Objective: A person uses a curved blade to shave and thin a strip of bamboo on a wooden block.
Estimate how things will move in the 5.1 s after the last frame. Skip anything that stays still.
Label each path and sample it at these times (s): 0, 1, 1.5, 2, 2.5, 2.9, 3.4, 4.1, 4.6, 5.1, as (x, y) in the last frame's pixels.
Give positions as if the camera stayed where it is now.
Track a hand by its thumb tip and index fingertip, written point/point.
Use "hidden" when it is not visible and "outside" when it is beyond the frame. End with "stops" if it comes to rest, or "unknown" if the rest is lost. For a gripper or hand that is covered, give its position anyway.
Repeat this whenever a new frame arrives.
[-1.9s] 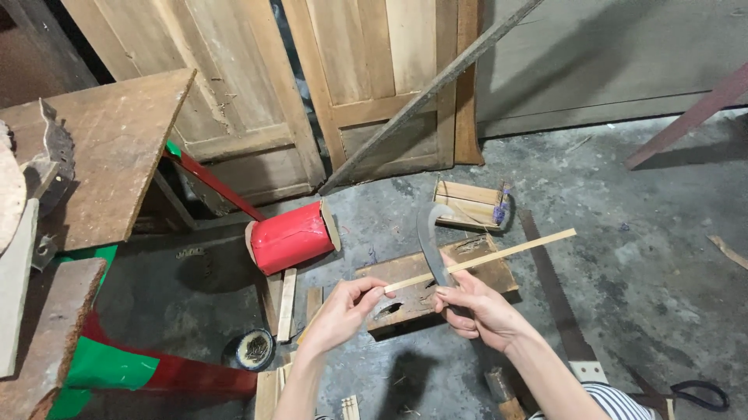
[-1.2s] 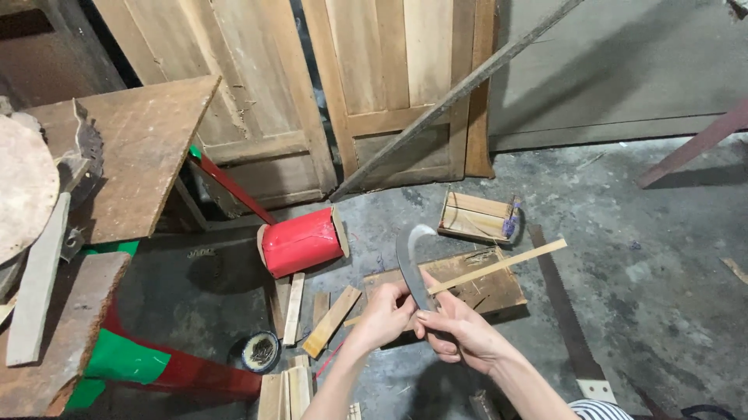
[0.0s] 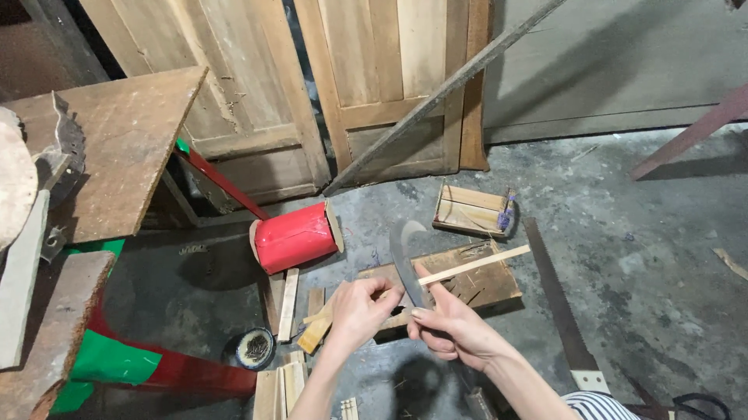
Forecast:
thin bamboo strip: (418, 283) (392, 291) (362, 289) (366, 278) (392, 241) (379, 236) (375, 237) (345, 239) (359, 235) (396, 232)
curved blade with wooden handle: (411, 286) (464, 267) (483, 260) (471, 267) (425, 305) (423, 313) (423, 313) (401, 323) (499, 274) (599, 275)
left hand: (396, 289)/(394, 303) (376, 296)/(368, 316) (350, 296)/(350, 314) (351, 288)/(355, 297) (400, 263)/(401, 270) (394, 267)/(387, 276) (392, 269)/(386, 276) (365, 269)/(365, 281) (354, 264)/(378, 263) (386, 260)/(399, 261)
right hand: (413, 313)/(413, 266) (462, 291)/(457, 248) (478, 281)/(475, 239) (469, 282)/(468, 243) (418, 298)/(425, 264) (457, 276)/(466, 247) (461, 270)/(486, 246) (393, 354)/(409, 294) (463, 280)/(466, 236) (568, 249)/(547, 214)

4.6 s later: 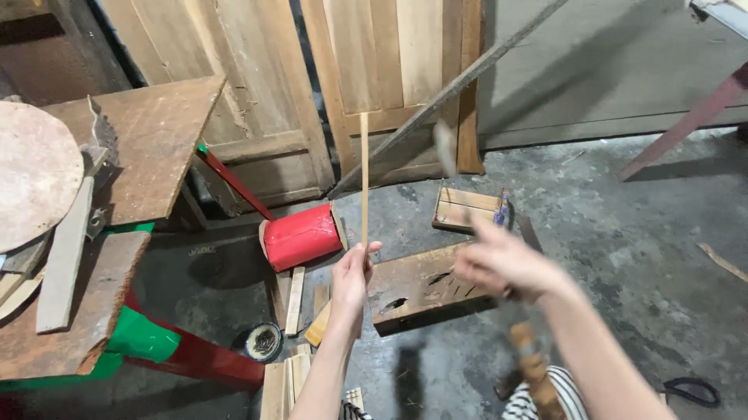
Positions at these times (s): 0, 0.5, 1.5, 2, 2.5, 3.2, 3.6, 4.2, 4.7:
thin bamboo strip: (365, 222) (398, 220) (406, 234) (409, 241) (422, 240) (421, 240) (420, 243) (423, 251) (431, 244)
curved blade with wooden handle: (491, 251) (587, 254) (552, 381) (571, 389) (557, 383) (563, 397) (600, 399) (624, 416) (625, 396)
left hand: (361, 247)/(382, 247) (389, 246)/(401, 247) (386, 261)/(399, 263) (391, 264)/(401, 267) (402, 263)/(411, 268) (399, 263)/(409, 270) (397, 268)/(407, 273) (398, 277)/(407, 280) (406, 270)/(414, 273)
right hand: (458, 255)/(461, 220) (553, 232)/(534, 202) (551, 411)/(556, 392) (564, 414)/(582, 413) (550, 409)/(566, 406) outside/(574, 412) outside outside (567, 385)/(584, 365)

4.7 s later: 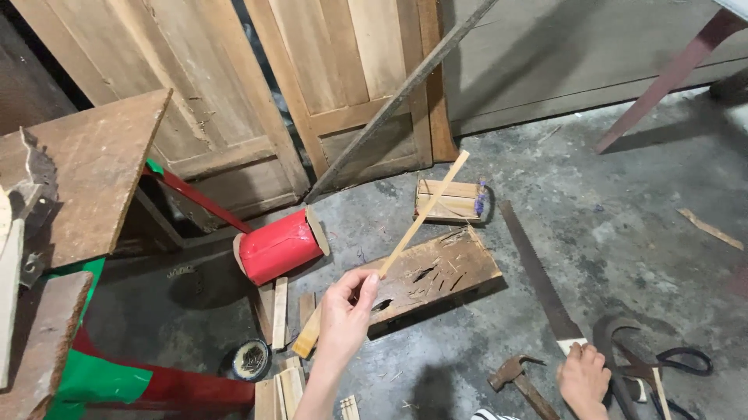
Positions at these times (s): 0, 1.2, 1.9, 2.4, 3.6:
thin bamboo strip: (401, 245) (396, 243) (392, 244) (383, 247) (409, 281)
left hand: (376, 275)/(387, 277) (368, 276)/(377, 277) (365, 275)/(375, 279) (357, 279)/(368, 280) (366, 306)/(369, 318)
right hand: (562, 364)/(577, 343) (578, 362)/(589, 345) (561, 352)/(578, 335) (593, 347)/(589, 357) (472, 230)/(452, 239)

